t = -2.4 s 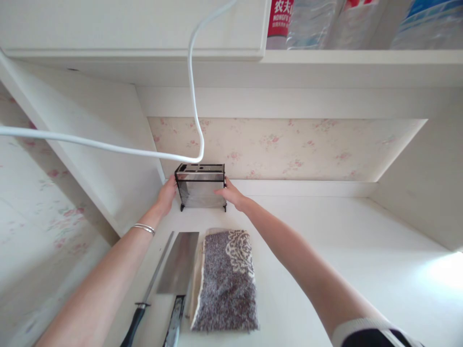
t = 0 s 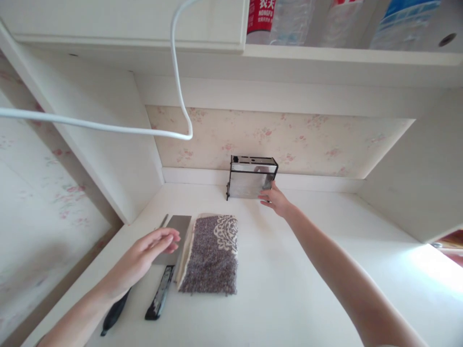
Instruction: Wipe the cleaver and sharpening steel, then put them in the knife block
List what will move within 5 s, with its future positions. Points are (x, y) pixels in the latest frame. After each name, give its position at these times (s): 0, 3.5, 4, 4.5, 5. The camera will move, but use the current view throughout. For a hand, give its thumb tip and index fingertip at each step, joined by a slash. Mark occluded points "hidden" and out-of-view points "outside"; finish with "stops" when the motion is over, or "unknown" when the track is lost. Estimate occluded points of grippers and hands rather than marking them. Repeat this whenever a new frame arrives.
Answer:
cleaver with dark handle: (169, 256) (251, 262) (251, 258) (251, 258) (222, 218)
gray-brown patterned towel: (210, 254) (286, 242) (295, 238) (312, 236) (279, 237)
left hand: (171, 238)/(178, 236) (248, 308)/(247, 298) (237, 270)/(236, 294) (233, 271)/(233, 293) (218, 247)/(224, 253)

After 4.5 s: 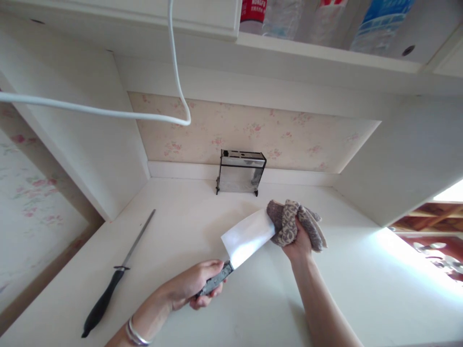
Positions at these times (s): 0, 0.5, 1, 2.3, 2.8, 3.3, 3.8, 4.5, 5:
cleaver with dark handle: (240, 246) (213, 210) (232, 220) (242, 208) (230, 244) (233, 248) (241, 253) (230, 220) (236, 215)
gray-brown patterned towel: (295, 224) (266, 226) (250, 245) (245, 244) (257, 237) (269, 232) (281, 228) (257, 235) (244, 248)
left hand: (223, 259)/(223, 280) (208, 238)/(214, 244) (220, 247)/(211, 236) (228, 258)/(227, 239) (224, 260)/(224, 254) (225, 263)/(223, 263) (225, 271)/(224, 270) (222, 251)/(218, 251) (222, 260)/(223, 240)
right hand: (292, 215)/(286, 210) (270, 223)/(265, 218) (247, 241)/(235, 233) (236, 247)/(238, 231) (251, 237)/(250, 229) unknown

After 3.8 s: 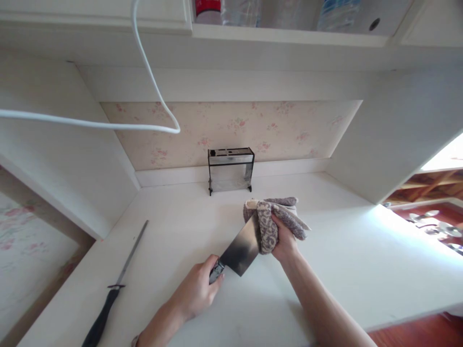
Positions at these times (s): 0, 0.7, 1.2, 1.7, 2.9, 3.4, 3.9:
cleaver with dark handle: (238, 253) (222, 222) (229, 214) (228, 245) (214, 216) (221, 237) (245, 245)
gray-brown patterned towel: (275, 222) (252, 232) (239, 247) (249, 234) (241, 232) (240, 232) (303, 214)
left hand: (223, 273)/(223, 272) (217, 255)/(213, 254) (219, 263)/(218, 242) (220, 270)/(220, 263) (206, 248)/(207, 246) (226, 269)/(228, 272) (238, 282)/(235, 285)
right hand: (270, 212)/(266, 210) (246, 236)/(242, 226) (226, 255)/(228, 236) (242, 233)/(240, 230) (242, 234)/(237, 225) (234, 224)/(229, 226) (307, 204)/(300, 199)

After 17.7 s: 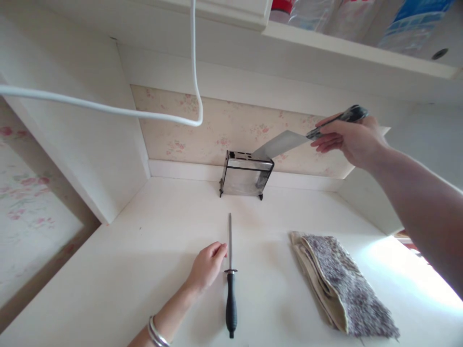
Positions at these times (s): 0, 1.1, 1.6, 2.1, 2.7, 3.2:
cleaver with dark handle: (291, 141) (267, 145) (266, 157) (268, 153) stops
sharpening steel with black handle: (231, 272) (231, 272) (231, 272) (231, 272) (236, 259) (265, 161)
left hand: (226, 243)/(225, 259) (225, 243)/(225, 259) (226, 246)/(225, 262) (226, 255)/(233, 258) (247, 291)/(250, 307) (289, 146)/(277, 134)
right hand: (321, 130)/(317, 127) (277, 125)/(280, 128) (262, 155)/(264, 157) (277, 184)/(277, 177) (290, 227)/(285, 227) (288, 231)/(282, 233)

